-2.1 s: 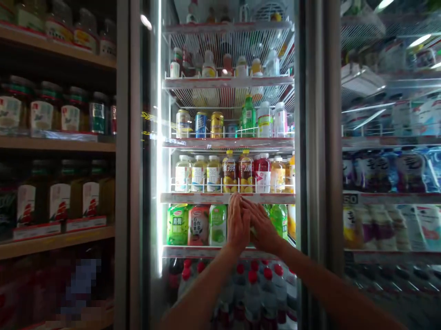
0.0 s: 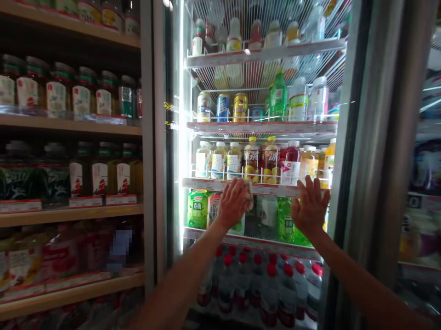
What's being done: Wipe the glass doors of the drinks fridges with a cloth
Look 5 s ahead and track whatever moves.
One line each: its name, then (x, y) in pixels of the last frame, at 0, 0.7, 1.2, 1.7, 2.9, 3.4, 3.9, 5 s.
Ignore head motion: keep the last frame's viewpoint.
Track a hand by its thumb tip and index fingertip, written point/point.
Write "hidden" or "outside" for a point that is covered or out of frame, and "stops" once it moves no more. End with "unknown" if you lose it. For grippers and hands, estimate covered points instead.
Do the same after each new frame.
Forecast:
small pale cleaning cloth: (245, 194) (186, 181) (204, 173) (210, 174) (241, 198) (271, 162) (271, 162) (199, 194)
left hand: (238, 196)/(238, 181) (201, 186)/(194, 173) (215, 181)/(210, 166) (223, 181)/(219, 167) (237, 203)/(240, 190) (270, 172)/(272, 156) (270, 173)/(274, 157) (207, 201)/(204, 187)

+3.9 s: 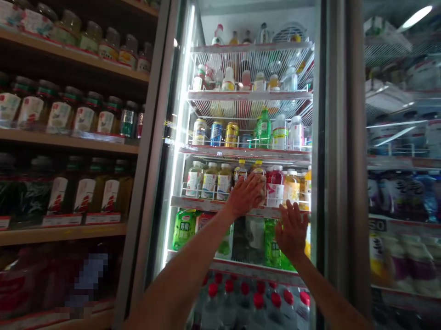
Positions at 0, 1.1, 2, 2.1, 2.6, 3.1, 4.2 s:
small pale cleaning cloth: (258, 185) (190, 214) (223, 219) (197, 206) (245, 212) (264, 195) (296, 224)
left hand: (258, 195)/(260, 181) (196, 222)/(195, 207) (221, 226)/(223, 212) (204, 214)/(201, 199) (247, 219)/(244, 198) (221, 228)/(215, 201) (222, 230)/(215, 207)
right hand: (278, 220)/(280, 204) (279, 221)/(281, 204) (278, 221)/(281, 204) (278, 221)/(281, 204) (260, 226)/(255, 208) (263, 205)/(259, 194) (284, 236)/(282, 220)

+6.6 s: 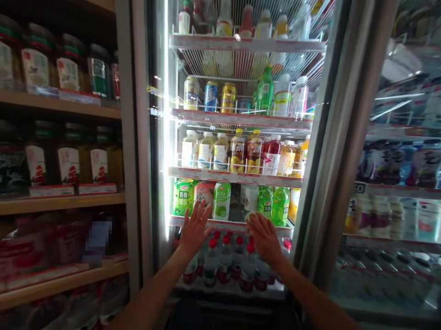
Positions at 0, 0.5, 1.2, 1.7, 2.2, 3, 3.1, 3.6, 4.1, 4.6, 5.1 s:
small pale cleaning cloth: (253, 220) (219, 220) (174, 184) (173, 190) (216, 190) (251, 206) (260, 192) (293, 193) (307, 195) (260, 204) (230, 215)
left hand: (211, 223)/(211, 206) (193, 232)/(197, 215) (152, 240)/(156, 221) (146, 238)/(147, 219) (196, 226)/(195, 206) (231, 226)/(231, 204) (235, 225)/(234, 203) (241, 226)/(240, 204) (238, 226)/(240, 206) (226, 234)/(228, 213) (213, 233)/(213, 211)
right hand: (256, 229)/(245, 218) (223, 228)/(211, 221) (175, 200)/(164, 192) (175, 209)/(163, 201) (219, 209)/(209, 199) (256, 220)/(245, 210) (260, 208)/(253, 196) (286, 211)/(288, 198) (293, 209)/(299, 196) (259, 220)/(254, 206) (234, 225)/(224, 215)

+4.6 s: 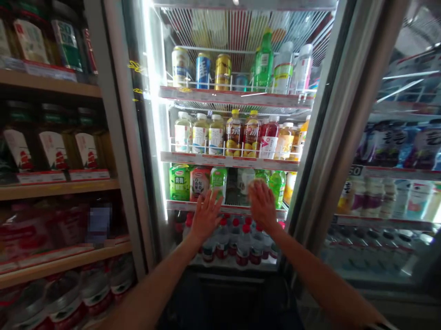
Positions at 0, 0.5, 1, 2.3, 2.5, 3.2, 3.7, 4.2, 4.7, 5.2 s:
small pale cleaning cloth: (255, 188) (225, 199) (200, 207) (144, 167) (156, 121) (183, 126) (213, 136) (230, 135) (261, 124) (301, 107)
left hand: (221, 217)/(223, 197) (209, 216)/(208, 196) (184, 207)/(179, 188) (144, 189)/(137, 167) (158, 183)/(149, 160) (175, 154)/(162, 129) (204, 148)/(195, 122) (204, 148)/(195, 124) (210, 144)/(199, 119) (220, 149)/(213, 123)
right hand: (253, 203)/(249, 190) (228, 209)/(219, 199) (206, 214)/(194, 207) (153, 173)/(138, 169) (162, 141)/(145, 130) (192, 139)/(175, 125) (221, 144)/(208, 133) (239, 145)/(226, 133) (263, 138)/(253, 125) (294, 128)/(291, 111)

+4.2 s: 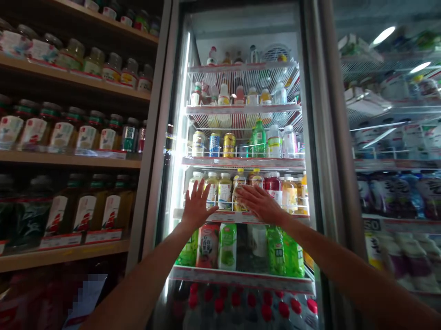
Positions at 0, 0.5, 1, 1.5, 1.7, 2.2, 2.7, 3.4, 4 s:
small pale cleaning cloth: (240, 193) (266, 183) (298, 169) (310, 164) (272, 162) (245, 167) (219, 167) (199, 153) (161, 191)
left hand: (217, 205)/(210, 184) (223, 201)/(214, 180) (232, 205)/(225, 182) (231, 206)/(226, 182) (230, 204)/(224, 181) (218, 193)/(208, 174) (200, 195)/(190, 176) (177, 201)/(167, 183) (149, 204)/(138, 184)
right hand: (250, 202)/(237, 192) (271, 195)/(260, 184) (297, 186)/(290, 172) (304, 175)/(302, 159) (273, 175)/(267, 160) (251, 175)/(244, 159) (226, 176)/(216, 163) (200, 166)/(191, 154) (168, 197)/(154, 193)

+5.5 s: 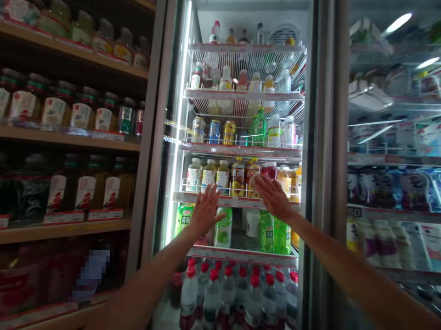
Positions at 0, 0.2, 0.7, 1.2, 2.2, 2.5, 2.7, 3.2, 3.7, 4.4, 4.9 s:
small pale cleaning cloth: (257, 182) (263, 195) (284, 227) (274, 241) (236, 217) (223, 239) (219, 207) (211, 219) (240, 243) (292, 223) (290, 230)
left hand: (224, 213)/(221, 191) (228, 219)/(226, 196) (232, 237)/(233, 213) (230, 248)/(232, 225) (207, 248)/(208, 226) (198, 249)/(198, 227) (193, 246)/(194, 224) (183, 249)/(184, 226) (213, 260)/(213, 233) (244, 264)/(245, 237) (238, 267)/(241, 239)
right hand: (261, 198)/(251, 187) (267, 207)/(257, 195) (290, 235)/(279, 222) (283, 250)/(269, 238) (242, 234)/(229, 223) (230, 246)/(215, 237) (226, 228)/(214, 217) (219, 238)/(206, 228) (251, 255)/(237, 245) (295, 241)/(289, 227) (292, 248)/(283, 234)

